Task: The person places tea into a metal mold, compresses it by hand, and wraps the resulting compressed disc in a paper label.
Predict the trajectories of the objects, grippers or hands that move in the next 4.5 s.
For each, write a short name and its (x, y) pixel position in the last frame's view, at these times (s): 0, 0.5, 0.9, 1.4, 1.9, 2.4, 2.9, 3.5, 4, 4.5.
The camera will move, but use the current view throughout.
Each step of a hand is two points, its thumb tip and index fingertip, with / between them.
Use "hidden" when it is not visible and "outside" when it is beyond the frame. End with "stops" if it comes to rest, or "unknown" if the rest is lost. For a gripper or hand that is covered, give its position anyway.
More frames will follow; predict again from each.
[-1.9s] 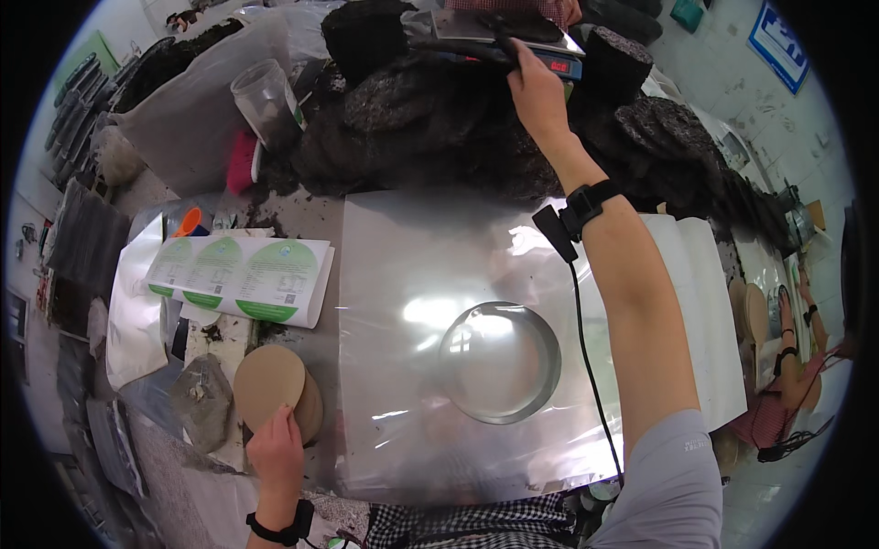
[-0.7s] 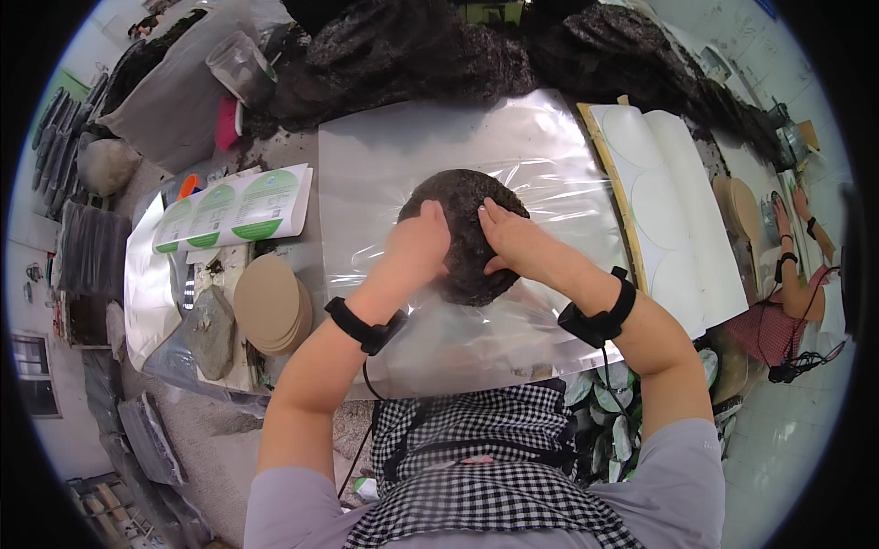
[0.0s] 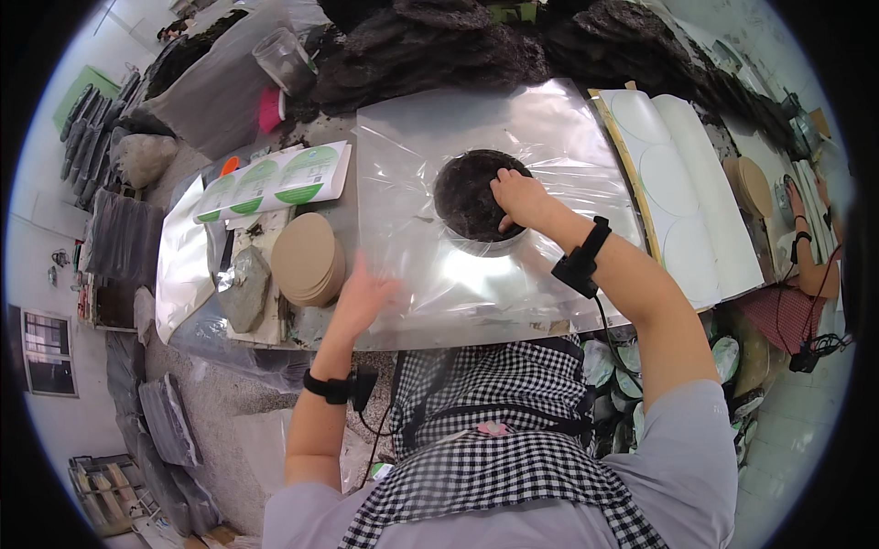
clear plastic wrapping sheet: (482, 213) (494, 208) (491, 177) (486, 191) (489, 193) (493, 198) (478, 213) (473, 208) (483, 194) (490, 196)
white label backing sheet: (657, 199) (657, 199) (657, 199) (657, 199) (657, 199) (657, 199) (657, 199) (721, 185) (663, 192) (663, 192)
left hand: (394, 281)/(380, 251) (464, 220)/(449, 189) (481, 203)/(477, 165) (483, 207)/(474, 183) (493, 201)/(480, 174) (481, 204)/(478, 178) (476, 223)/(481, 201) (475, 218)/(480, 199) (479, 215)/(482, 196) (483, 214)/(486, 195)
right hand: (504, 226)/(502, 192) (520, 350)/(536, 329) (490, 217)/(496, 213) (505, 169)/(495, 134) (496, 197)/(482, 184) (525, 230)/(504, 219) (678, 235)/(691, 194) (725, 263)/(731, 257) (712, 244)/(709, 258) (712, 250)/(712, 257)

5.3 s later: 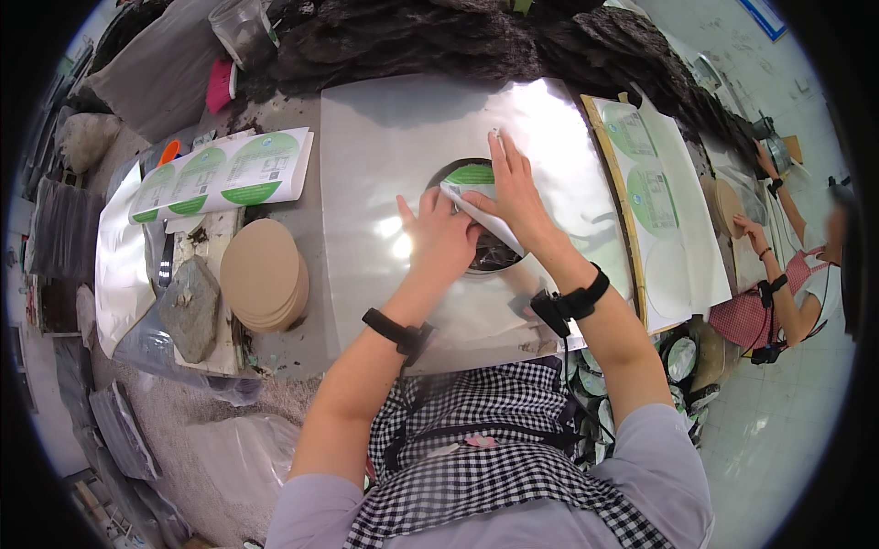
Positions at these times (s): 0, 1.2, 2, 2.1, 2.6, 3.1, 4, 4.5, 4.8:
round metal ring mold: (478, 215) (501, 215) (394, 177) (394, 177) (469, 202) (498, 449) (489, 235) stops
dark round tea cake: (478, 222) (512, 220) (660, 416) (660, 416) hidden hidden hidden hidden hidden
round green and white label: (479, 203) (510, 208) (659, 413) (659, 413) hidden hidden hidden hidden hidden
left hand: (471, 228)/(470, 205) (460, 209)/(453, 173) (394, 356)/(384, 330) (396, 349)/(386, 320) (401, 334)/(396, 327) (396, 252)/(388, 259) (386, 415)/(391, 383) (302, 307)/(280, 278) (290, 304)/(282, 284)
right hand: (472, 183)/(494, 154) (466, 259)/(457, 203) (609, 371)/(590, 333) (568, 295)/(556, 252) (490, 255)/(490, 252) (572, 467)/(564, 448) (582, 334)/(575, 302) (415, 16)/outside outside

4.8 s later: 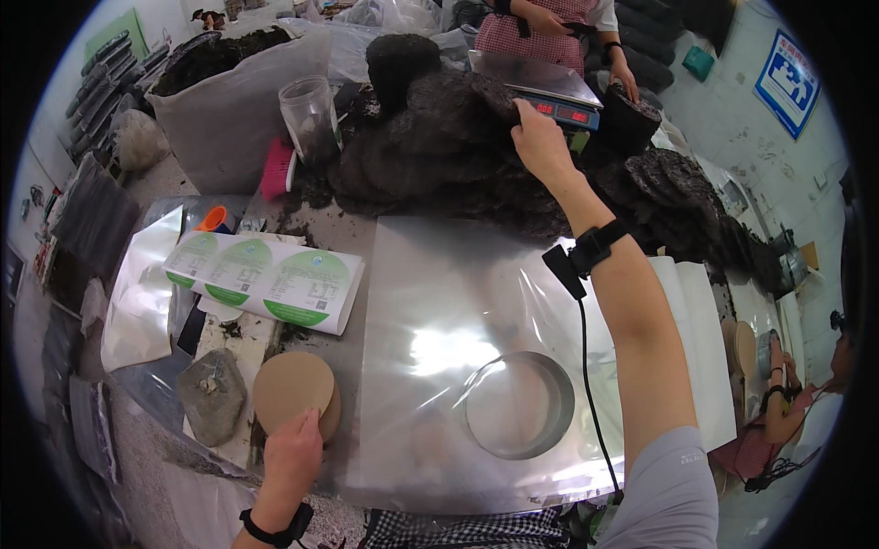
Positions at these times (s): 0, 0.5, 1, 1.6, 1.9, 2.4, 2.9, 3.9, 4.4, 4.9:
dark round tea cake: (481, 99) (651, 255) (528, 406) (509, 396) (510, 384) (531, 405) (529, 403) (521, 400) (524, 397) (525, 405)
brown cardboard disc: (293, 393) (518, 408) hidden hidden hidden hidden hidden hidden hidden hidden
clear plastic wrapping sheet: (488, 368) (488, 368) (488, 368) (492, 386) (497, 378) (510, 380) (500, 348) (501, 353) (503, 354) (475, 387)
white label backing sheet: (694, 336) (694, 336) (694, 336) (694, 336) (694, 336) (694, 336) (694, 336) (694, 336) (694, 336) (671, 357)
left hand: (320, 430)/(316, 411) (482, 446)/(503, 430) (469, 421)/(461, 386) (472, 415)/(483, 375) (414, 427)/(395, 390) (478, 433)/(468, 407) (512, 384)/(515, 351) (519, 402)/(524, 367) (498, 396)/(512, 378) (500, 408)/(511, 389)
right hand: (517, 123)/(517, 98) (688, 297)/(685, 271) (540, 445)/(525, 425) (527, 424)/(528, 386) (525, 407)/(531, 383) (495, 537)/(509, 506) (512, 424)/(515, 411) (546, 388)/(538, 364) (526, 412)/(522, 403) (694, 423)/(704, 404)

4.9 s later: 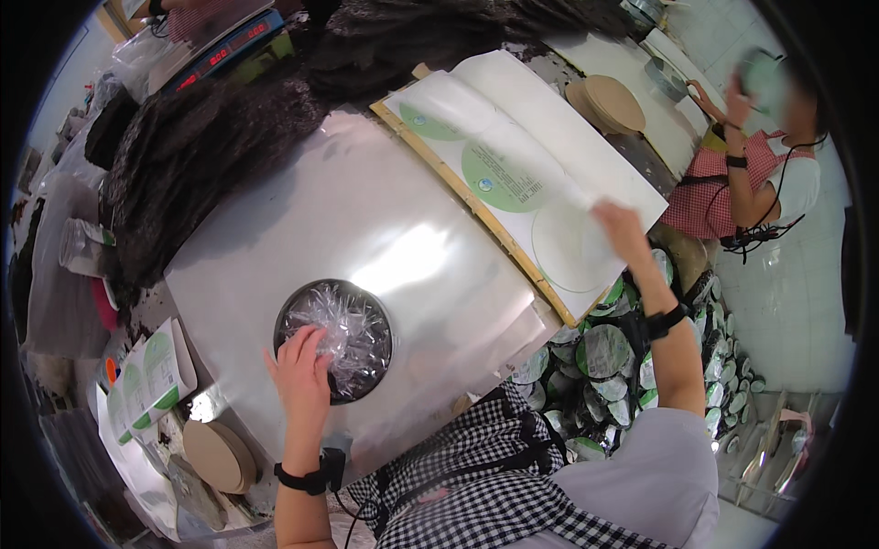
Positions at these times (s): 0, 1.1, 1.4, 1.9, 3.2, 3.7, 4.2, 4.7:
round metal ring mold: (334, 342) (334, 342) (334, 342) (334, 342) (232, 379) (212, 280) (212, 280) (323, 286)
dark round tea cake: (334, 342) (334, 342) (334, 342) (334, 342) (334, 342) (409, 384) hidden hidden
clear plastic wrapping sheet: (338, 332) (338, 312) (366, 347) (359, 348) hidden hidden hidden hidden
round green and white label: (500, 174) (481, 190) (320, 316) (329, 317) (301, 408) (418, 364) hidden hidden
white label backing sheet: (522, 158) (485, 190) stops
left hand: (327, 358)/(321, 336) (325, 343)/(320, 325) (332, 344)/(323, 327) (325, 345)/(311, 324) (223, 409)/(209, 390) (350, 387)/(351, 391) (339, 458)/(321, 445) (329, 433)/(321, 430)
right hand: (593, 217)/(593, 188) (459, 187)/(469, 177) (299, 305)/(315, 272) (314, 345)/(302, 308) (286, 404)/(260, 372) (395, 374)/(376, 338) (272, 327)/(237, 302) (390, 329)/(401, 318)

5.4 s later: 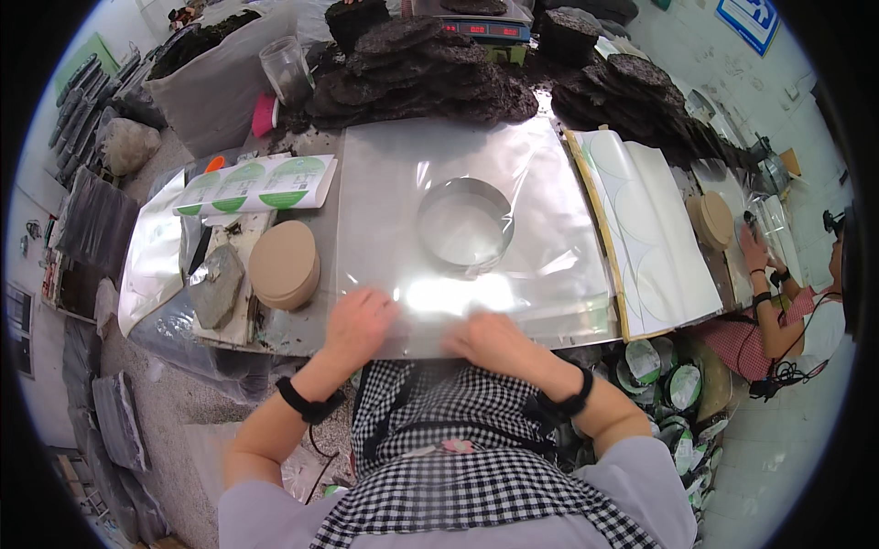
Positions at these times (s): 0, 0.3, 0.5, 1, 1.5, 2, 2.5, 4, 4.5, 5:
dark round tea cake: hidden hidden (394, 31) (381, 43) (466, 49) (467, 220) (463, 237) (479, 217) (475, 223) (468, 226)
brown cardboard disc: (282, 259) (282, 259) (282, 259) (286, 261) (440, 204) hidden hidden hidden hidden hidden
clear plastic wrapping sheet: (466, 240) (471, 251) (466, 247) (466, 247) (466, 247) (466, 247) (460, 260) (474, 213) (470, 220) (448, 224)
left hand: (387, 319)/(393, 312) (380, 364)/(387, 346) (334, 326)/(324, 277) (307, 294)/(297, 274) (415, 251)/(429, 228) (420, 239)/(421, 209) (442, 265)/(438, 223) (457, 211)/(462, 189) (465, 220)/(467, 206) (455, 213)/(443, 200)
right hand: (454, 331)/(455, 295) (558, 357)/(557, 317) (520, 175)/(520, 152) (414, 44)/(400, 29) (539, 78)/(528, 50) (500, 270)/(479, 244) (488, 264)/(486, 231) (468, 226)/(473, 222) (497, 204)/(507, 164) (475, 219)/(468, 206)

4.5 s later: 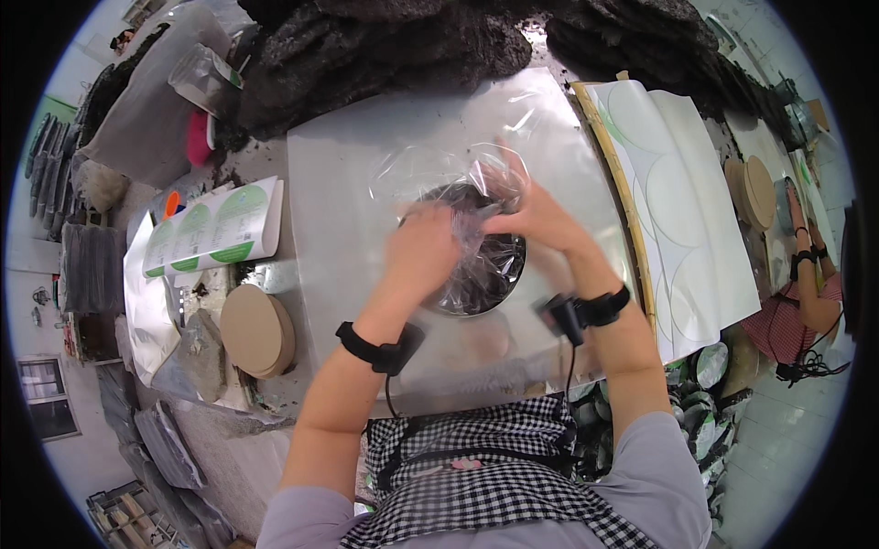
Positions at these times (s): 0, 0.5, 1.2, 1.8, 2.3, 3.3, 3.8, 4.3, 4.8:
round metal ring mold: (460, 250) (460, 250) (460, 250) (460, 250) (460, 250) (460, 250) (460, 250) (458, 266) (350, 253)
dark round tea cake: (460, 248) (451, 254) (459, 256) (460, 259) (460, 259) (460, 259) (460, 259) (455, 272) (432, 309)
clear plastic wrapping sheet: (460, 213) (432, 228) (462, 218) (448, 232) (444, 243) (478, 239) (474, 270) hidden hidden
round green and white label: hidden hidden hidden (632, 121) (632, 121) (489, 195) (457, 239) (455, 264) (431, 304)
white label backing sheet: (651, 206) (651, 206) (651, 206) (684, 199) (711, 199) (701, 218) stops
left hand: (448, 236)/(448, 215) (425, 261)/(407, 238) (449, 265)/(453, 230) (444, 259)/(447, 226) (439, 265)/(444, 231) (451, 261)/(447, 231) (440, 256)/(436, 221) (405, 264)/(392, 237) (336, 290)/(321, 257)
right hand: (485, 224)/(494, 156) (460, 239)/(447, 226) (476, 279)/(456, 255) (726, 279)/(723, 272) (698, 157)/(698, 162) (504, 159)/(522, 157) (436, 247)/(434, 207) (431, 312)/(417, 257) (430, 289)/(401, 241)

